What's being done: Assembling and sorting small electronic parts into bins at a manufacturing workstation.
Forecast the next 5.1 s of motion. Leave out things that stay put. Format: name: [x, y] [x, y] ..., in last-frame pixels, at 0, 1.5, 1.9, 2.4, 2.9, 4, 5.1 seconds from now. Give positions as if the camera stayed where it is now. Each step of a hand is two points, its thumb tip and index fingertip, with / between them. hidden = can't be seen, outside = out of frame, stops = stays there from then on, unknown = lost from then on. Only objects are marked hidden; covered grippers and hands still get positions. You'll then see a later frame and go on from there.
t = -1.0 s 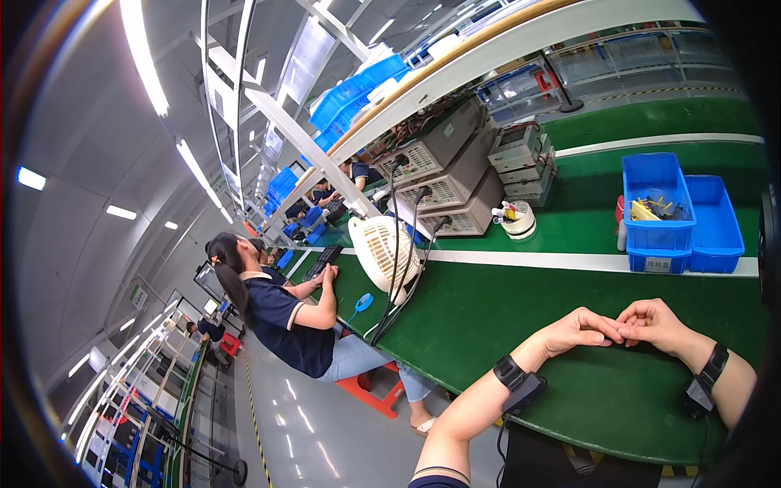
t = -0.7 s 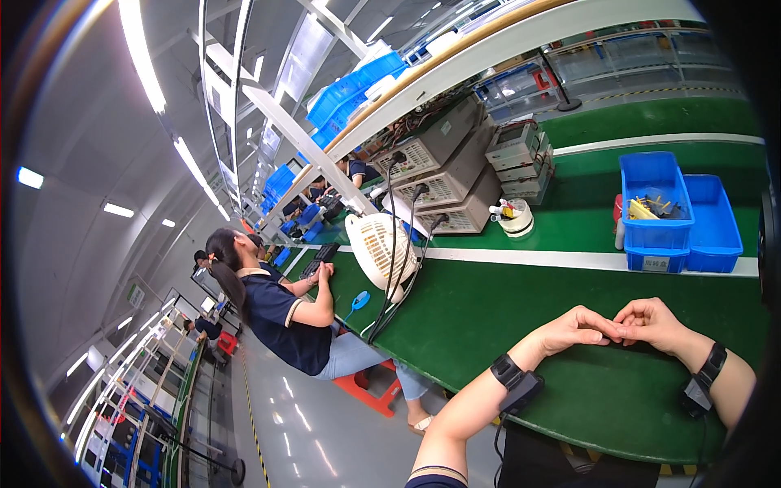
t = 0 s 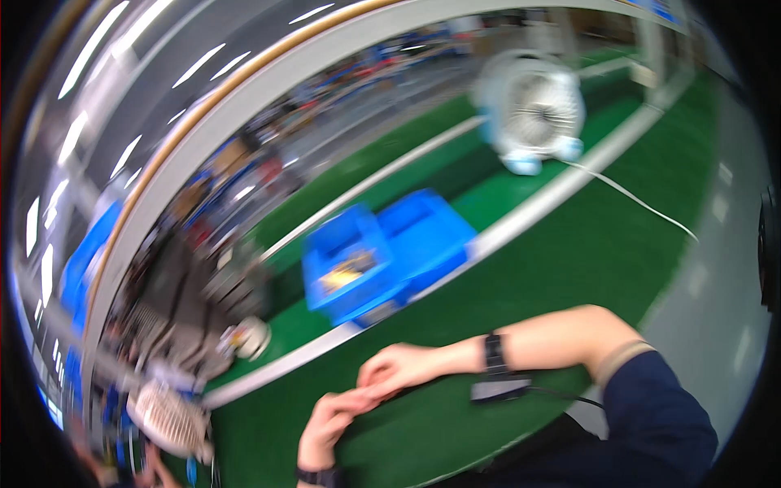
left hand: [345, 420]/[365, 406] [370, 388]/[381, 380] [339, 365]/[333, 387] [339, 370]/[333, 389] [335, 377]/[332, 397] unknown
right hand: [369, 395]/[366, 394] [387, 389]/[384, 381] [376, 378]/[382, 381] outside [690, 449]/outside unknown

